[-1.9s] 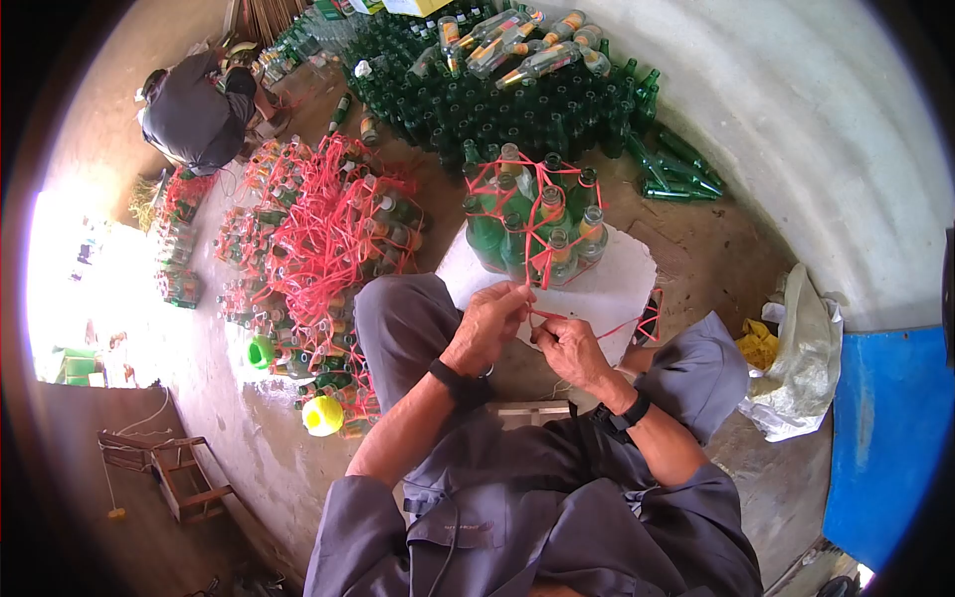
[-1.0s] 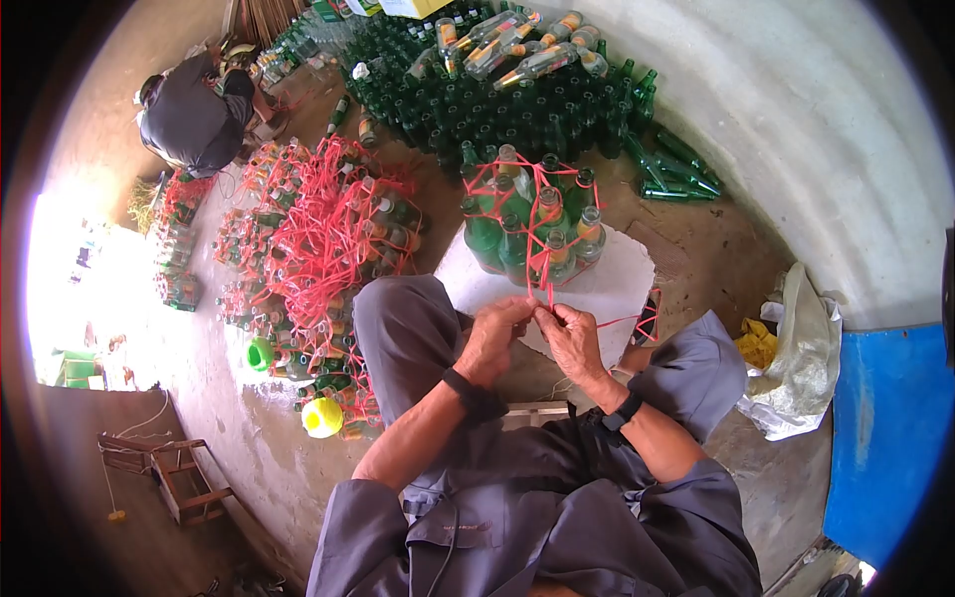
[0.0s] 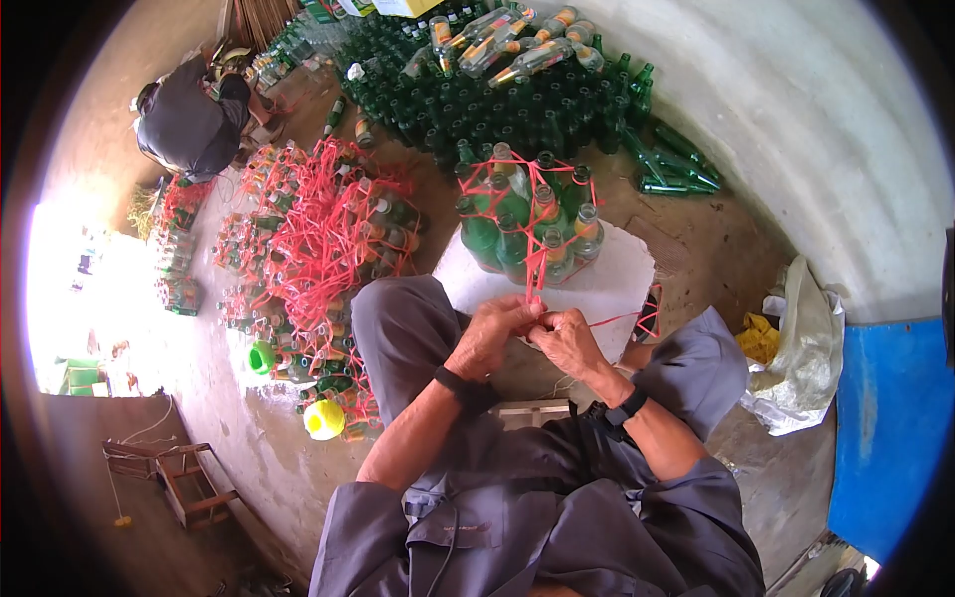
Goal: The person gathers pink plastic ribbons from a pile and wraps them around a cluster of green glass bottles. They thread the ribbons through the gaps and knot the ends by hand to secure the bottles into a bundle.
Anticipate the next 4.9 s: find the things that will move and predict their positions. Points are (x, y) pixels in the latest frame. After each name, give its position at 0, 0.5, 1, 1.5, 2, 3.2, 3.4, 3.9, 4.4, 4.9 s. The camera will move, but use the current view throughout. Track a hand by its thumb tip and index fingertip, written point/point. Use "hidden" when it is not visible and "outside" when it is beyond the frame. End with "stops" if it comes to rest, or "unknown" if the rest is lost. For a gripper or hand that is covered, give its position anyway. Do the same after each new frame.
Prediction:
pink plastic ribbon: (536, 309) (531, 310) (530, 314) (525, 319) (528, 323) (535, 324) (531, 317) (537, 289) stops
left hand: (537, 306)/(541, 311) (532, 302)/(534, 308) (522, 293)/(530, 304) (516, 291)/(526, 302) (534, 316)/(536, 323) (504, 260)/(509, 252) (537, 281)/(530, 275) (537, 305)/(537, 318) (508, 272)/(508, 248) (522, 248)/(549, 204)
right hand: (529, 329)/(527, 336) (528, 329)/(537, 342) (533, 327)/(541, 340) (523, 340)/(535, 349) (527, 342)/(533, 355) (534, 340)/(535, 340) (532, 343)/(532, 340) (542, 285)/(543, 288) (547, 273)/(539, 280) (547, 275)/(534, 293)

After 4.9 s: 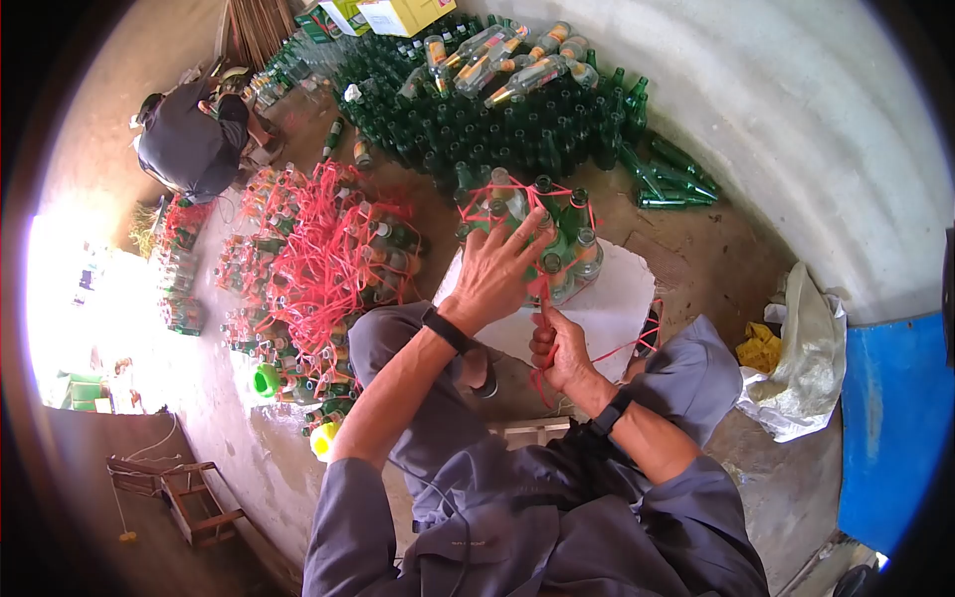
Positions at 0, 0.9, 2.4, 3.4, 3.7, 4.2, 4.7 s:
pink plastic ribbon: (545, 310) (542, 309) (585, 262) (580, 261) stops
left hand: (523, 274)/(548, 230) (543, 275)/(550, 232) (537, 262)/(551, 238) (560, 247)/(574, 248) (561, 255)/(566, 255) (563, 243)/(574, 238) (557, 255)/(566, 254)
right hand: (547, 299)/(535, 317) (535, 316)/(543, 331) (585, 260)/(585, 273) (571, 258)/(574, 281) stops

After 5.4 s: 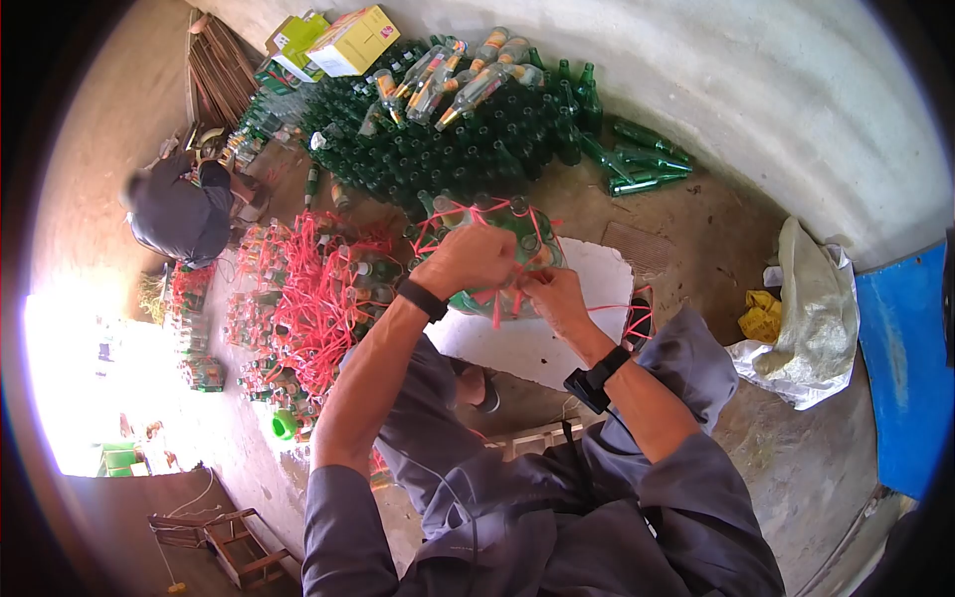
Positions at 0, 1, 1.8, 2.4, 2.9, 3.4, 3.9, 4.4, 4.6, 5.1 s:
pink plastic ribbon: (519, 273) (520, 263) (511, 262) (508, 254) (505, 255) (504, 254) (504, 255) (506, 258) (506, 259) (518, 267)
left hand: (500, 262)/(500, 257) (481, 254)/(480, 245) (469, 235)/(480, 222) (471, 222)/(480, 220) (472, 222)/(482, 224) (474, 224)/(483, 224) (477, 222)/(481, 224) (473, 227)/(480, 229) (469, 233)/(480, 228) (493, 263)/(481, 225)

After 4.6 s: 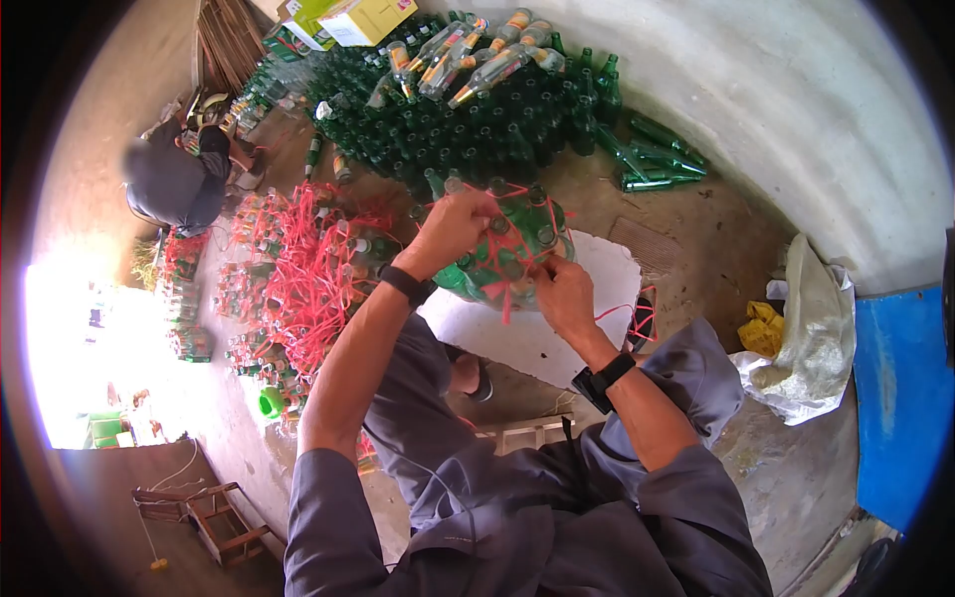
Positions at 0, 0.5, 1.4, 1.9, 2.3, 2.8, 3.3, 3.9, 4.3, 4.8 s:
bundle of green and clear glass bottles: (501, 248) (501, 248) (494, 246) (487, 243) (486, 239) (487, 235) (486, 235) (487, 242) (486, 243) (493, 236)
pink plastic ribbon: (519, 251) (531, 260) (554, 267) (546, 247) (537, 213) (551, 213) (552, 218) (552, 234) (545, 248) (541, 242)
left hand: (482, 220)/(494, 216) (505, 254)/(496, 212) (525, 270)/(517, 225) (522, 270)/(518, 228) (521, 273)/(506, 218) (521, 272)/(501, 216) (520, 281)/(495, 234) (492, 291)/(427, 242) (437, 265)/(433, 236) (514, 250)/(530, 235)
right hand: (533, 268)/(538, 272) (541, 267)/(547, 272) (562, 269)/(577, 284) (554, 247)/(566, 249) (538, 215)/(552, 216) (559, 215)/(558, 216) (550, 225)/(540, 226) (544, 236)/(544, 239) (535, 247)/(545, 265) (529, 237)/(541, 237)

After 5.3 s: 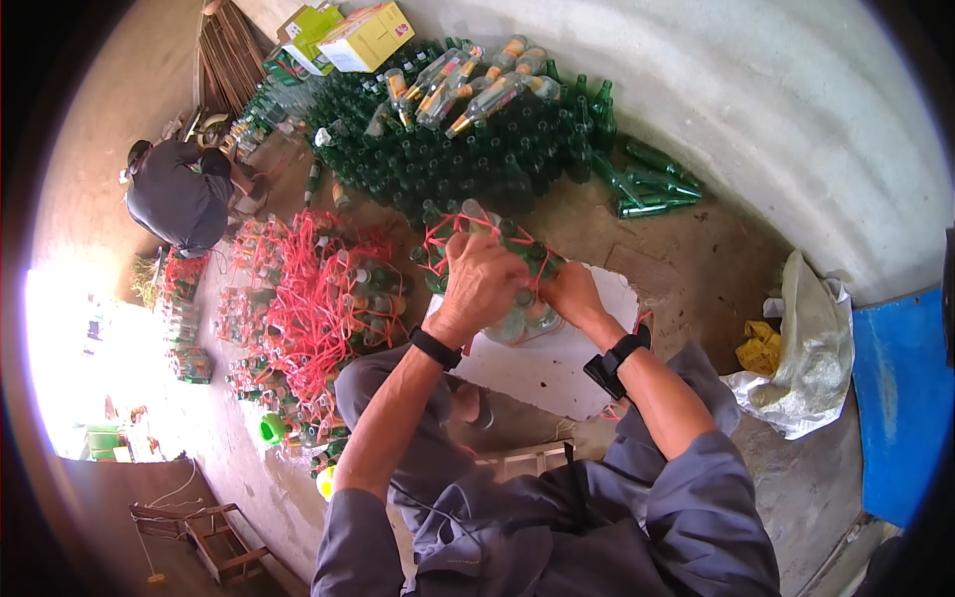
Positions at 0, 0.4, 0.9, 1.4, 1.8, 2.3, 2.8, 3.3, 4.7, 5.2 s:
bundle of green and clear glass bottles: (491, 270) (492, 271) (492, 273) (492, 273) (492, 273) (491, 272) (486, 276) (472, 264) (488, 270) (501, 260)
pink plastic ribbon: (537, 278) (535, 283) (531, 278) (524, 275) (530, 277) (547, 272) (553, 276) (508, 239) (555, 258) (537, 298)
left hand: (518, 285)/(524, 275) (503, 284)/(510, 274) (488, 277)/(489, 268) (474, 258)/(472, 255) (478, 255)/(481, 250) (513, 271)/(499, 246) (538, 309)/(518, 273) (532, 299)/(512, 266) (494, 323)/(445, 276) (450, 272)/(442, 265)
right hand: (530, 279)/(541, 281) (541, 290)/(554, 293) (548, 283)/(555, 285) (542, 280)/(539, 280) (543, 283)/(543, 283) (558, 273)/(560, 278) (565, 277)/(571, 281) (528, 245)/(531, 244) (541, 243)/(547, 261) (535, 281)/(547, 308)

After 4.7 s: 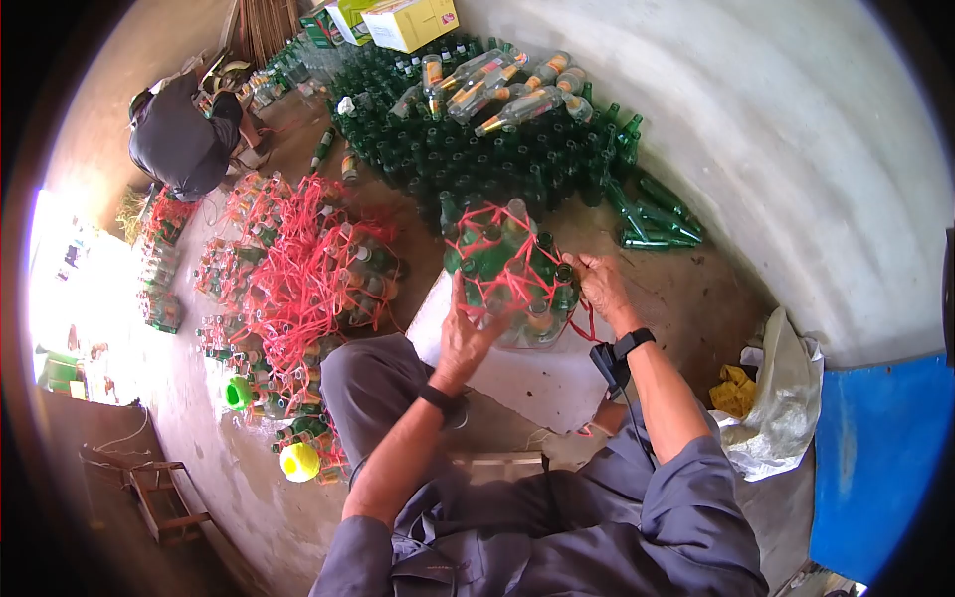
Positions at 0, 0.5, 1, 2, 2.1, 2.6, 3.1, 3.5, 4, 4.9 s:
bundle of green and clear glass bottles: (510, 272) (523, 265) (531, 262) (534, 262) (534, 263) (533, 262) (538, 264) (535, 265) (546, 264) (532, 283)
pink plastic ribbon: (575, 273) (552, 307) (553, 297) (551, 297) (550, 297) (549, 296) (555, 294) (555, 302) (569, 318) (554, 347)
left hand: (509, 325)/(466, 270) (470, 267)/(461, 258) (540, 316)/(542, 287) (543, 301)/(536, 282) (542, 303)/(536, 284) (544, 297)/(544, 289) (552, 296)/(545, 292) (544, 280)/(554, 270) (539, 303)/(545, 300) (504, 348)/(510, 341)
right hand: (564, 257)/(565, 275) (553, 291)/(559, 319) (556, 298)/(558, 299) (554, 290)/(554, 308) (554, 288)/(556, 307) (543, 288)/(553, 311) (547, 285)/(555, 316) (547, 297)/(553, 317) (609, 279)/(600, 282) (603, 289)/(588, 287)

